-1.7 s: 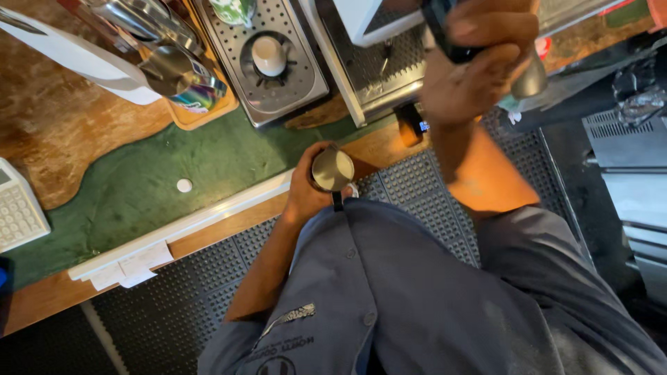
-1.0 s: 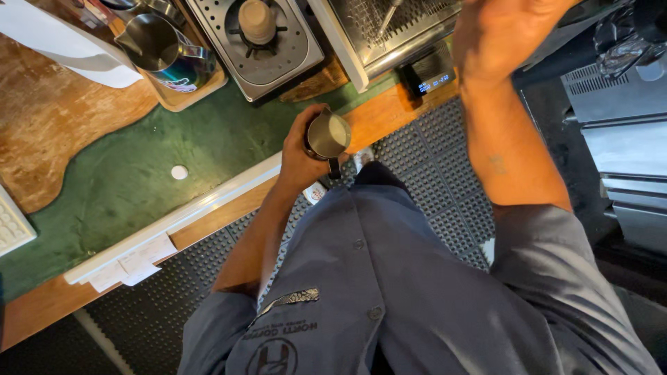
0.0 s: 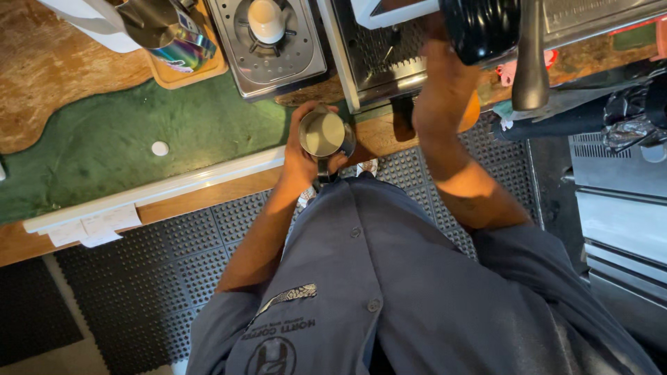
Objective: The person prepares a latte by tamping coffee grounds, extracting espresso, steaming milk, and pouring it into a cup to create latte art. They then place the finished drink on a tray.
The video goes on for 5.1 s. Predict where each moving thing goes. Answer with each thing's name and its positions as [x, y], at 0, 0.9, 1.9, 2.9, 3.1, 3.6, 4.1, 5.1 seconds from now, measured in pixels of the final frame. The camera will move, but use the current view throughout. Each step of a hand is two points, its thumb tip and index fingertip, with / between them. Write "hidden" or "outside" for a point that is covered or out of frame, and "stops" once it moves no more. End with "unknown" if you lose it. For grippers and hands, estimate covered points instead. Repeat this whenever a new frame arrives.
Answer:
small milk pitcher: [322, 133] [319, 139] [356, 121] [369, 100] [368, 102] [366, 105] [362, 100] [359, 99]
steam wand: [392, 48] [363, 86] [377, 74] [381, 61] stops
black steam knob: [482, 26] [482, 26] [482, 26] hidden hidden hidden [502, 46] [490, 40]
left hand: [348, 160]/[315, 105] [338, 159]/[309, 111] [362, 143]/[359, 92] [377, 127]/[367, 64] [377, 129]/[366, 65] [379, 121]/[363, 59] [373, 125]/[359, 62] [374, 120]/[355, 61]
right hand: [443, 36]/[465, 13] [402, 43]/[403, 27] [418, 28]/[416, 38] unknown

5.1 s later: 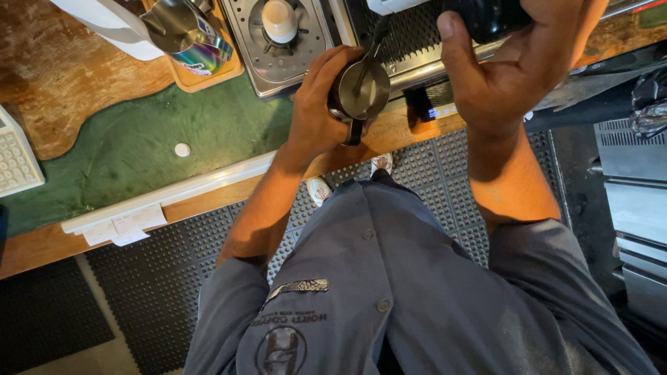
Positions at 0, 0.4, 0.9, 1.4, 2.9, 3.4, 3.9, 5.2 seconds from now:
black steam knob: [490, 17] [489, 14] [488, 14] [486, 14] outside [468, 8] [465, 10] hidden
right hand: [446, 29]/outside [444, 21]/outside [441, 21]/outside [441, 19]/outside [460, 3]/[447, 8] [437, 1]/[439, 18] [434, 5]/[437, 27] [438, 11]/[431, 30]

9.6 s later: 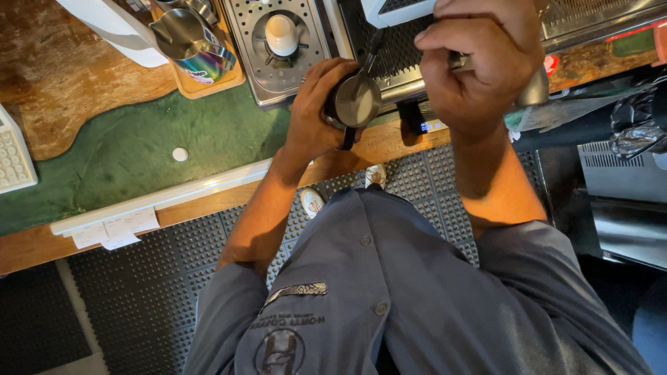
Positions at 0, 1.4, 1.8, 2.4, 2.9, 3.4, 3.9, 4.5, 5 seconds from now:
small milk pitcher: [354, 102] [362, 98] [355, 94] [357, 102] [376, 97] [366, 107] [311, 139] [293, 144] [295, 148]
steam wand: [371, 54] [371, 54] [371, 54] [371, 54] [371, 54] [371, 54] [371, 54] [371, 54] [355, 36]
pink cloth: hidden hidden [505, 69] [529, 66] [538, 67] [537, 123] [354, 80] [356, 153] [351, 78]
left hand: [364, 122]/[351, 65] [367, 119]/[356, 63] [372, 116]/[351, 60] [369, 119]/[351, 72] [392, 114]/[370, 71] [384, 122]/[358, 85] [331, 147]/[298, 117] [316, 155]/[282, 117] [320, 161]/[285, 120]

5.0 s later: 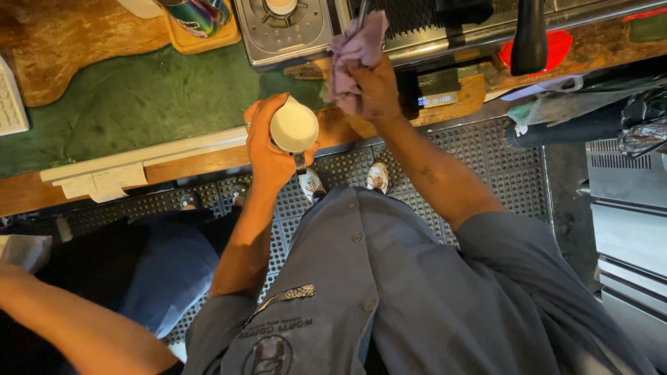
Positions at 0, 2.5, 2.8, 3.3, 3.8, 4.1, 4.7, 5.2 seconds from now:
small milk pitcher: [294, 128] [355, 126] [355, 116] [351, 108] stops
steam wand: [362, 12] [413, 38] [428, 22] [420, 19] [420, 19] hidden hidden hidden
pink cloth: [355, 57] [568, 52] stops
left hand: [319, 143]/[285, 98] [372, 140]/[349, 99] [373, 128]/[347, 90] [372, 119]/[342, 84] [373, 116]/[340, 83] [372, 114]/[335, 88] [355, 117]/[327, 94] [357, 118]/[329, 94]
right hand: [349, 60]/[347, 42] outside/[457, 5] outside/[448, 4] unknown

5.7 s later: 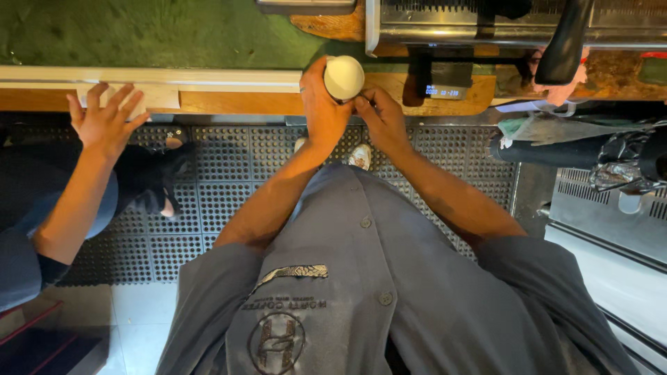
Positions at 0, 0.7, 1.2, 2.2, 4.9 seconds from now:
small milk pitcher: [343, 79] [342, 78] [344, 77] [346, 73] [317, 72]
left hand: [351, 93]/[325, 58] [350, 95]/[325, 57] [352, 100]/[327, 56] [354, 97]/[328, 57] [380, 148]/[383, 139]
right hand: [358, 101]/[359, 107] [356, 98]/[356, 101] [366, 93]/[364, 101] [370, 91]/[367, 100] [665, 29]/outside

